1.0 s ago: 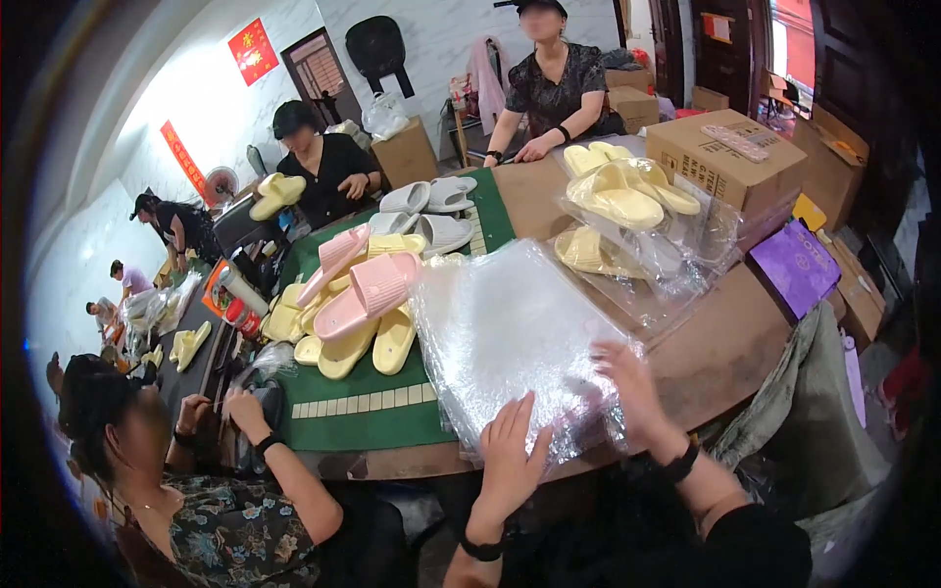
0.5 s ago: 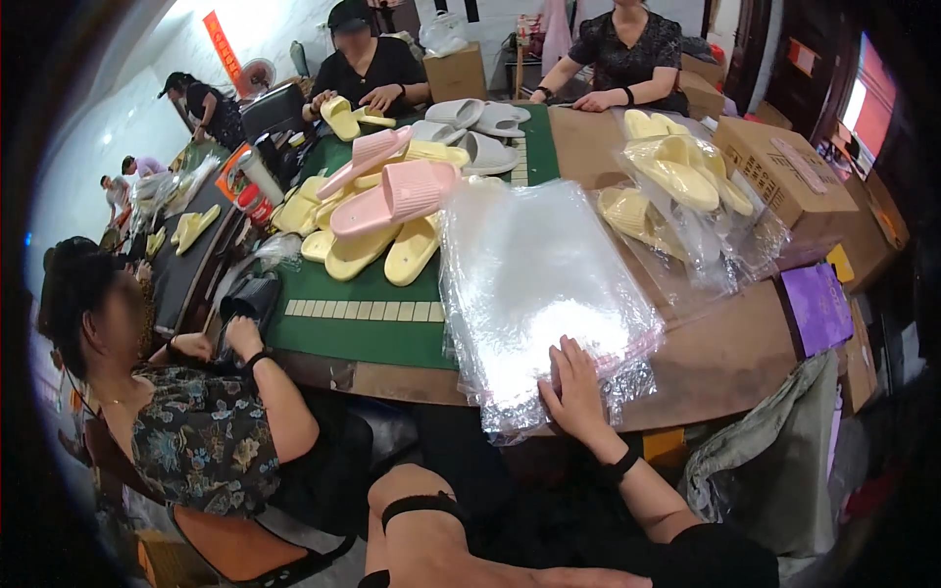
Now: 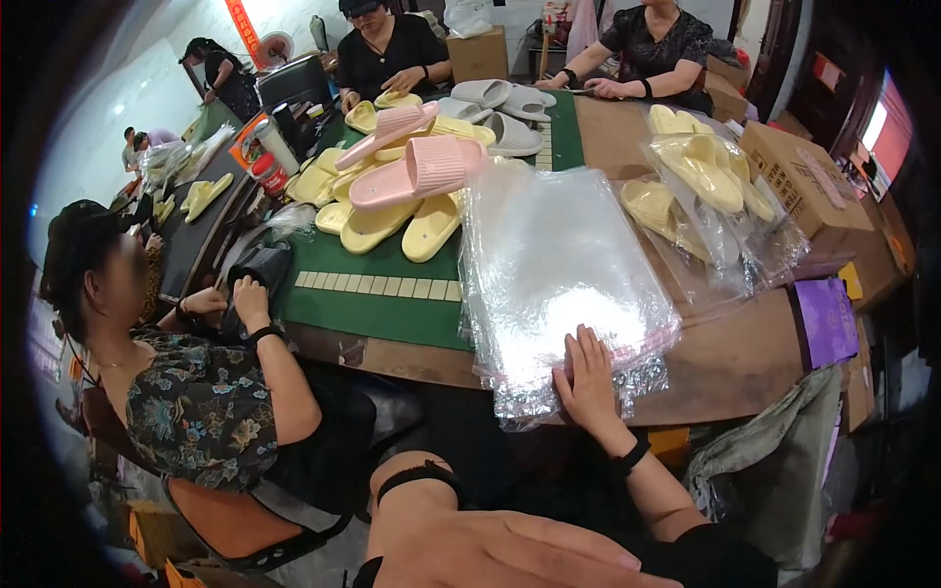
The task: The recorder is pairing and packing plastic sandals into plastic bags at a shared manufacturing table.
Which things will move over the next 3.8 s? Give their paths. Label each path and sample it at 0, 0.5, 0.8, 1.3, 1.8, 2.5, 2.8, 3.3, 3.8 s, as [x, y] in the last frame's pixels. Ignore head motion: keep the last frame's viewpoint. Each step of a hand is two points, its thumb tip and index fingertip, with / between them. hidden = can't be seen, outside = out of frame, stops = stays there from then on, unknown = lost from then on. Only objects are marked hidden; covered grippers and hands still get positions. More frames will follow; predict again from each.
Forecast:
pink slide sandal: [418, 172] [418, 172] [418, 172] [418, 172] [418, 172] [418, 172] [418, 172] [418, 172] [424, 194]
left hand: outside outside outside outside outside outside outside [347, 247]/[354, 114] [435, 194]/[419, 183]

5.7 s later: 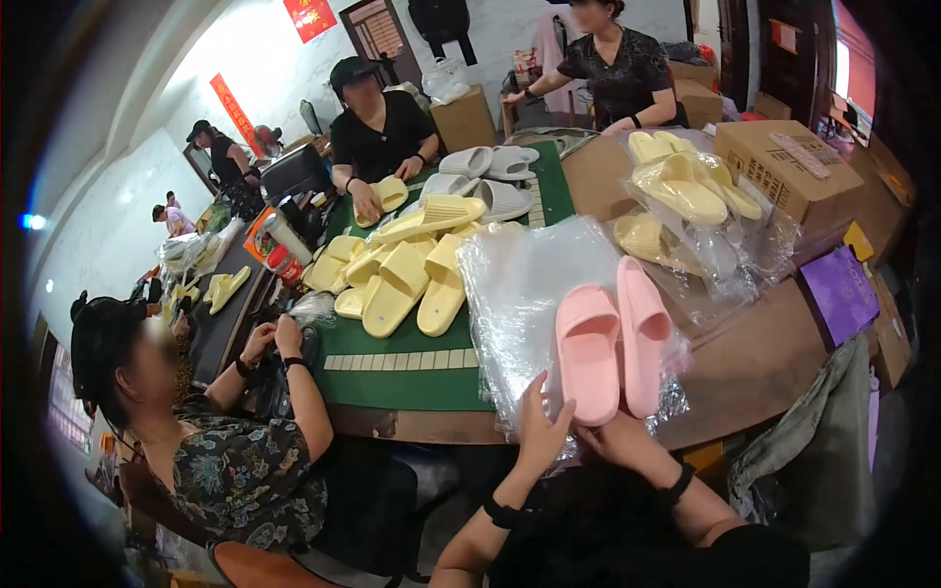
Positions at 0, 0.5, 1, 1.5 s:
pink slide sandal: [643, 335] [622, 346] [620, 333] [620, 330]
pink slide sandal: [588, 354] [555, 350] [563, 346] [568, 349]
left hand: [569, 401]/[544, 372] [546, 396]/[532, 379] [574, 396]/[549, 375] [565, 425]/[562, 405]
right hand: [578, 434]/[577, 409] [616, 343]/[615, 317] [578, 355]/[583, 328] [570, 355]/[587, 325]

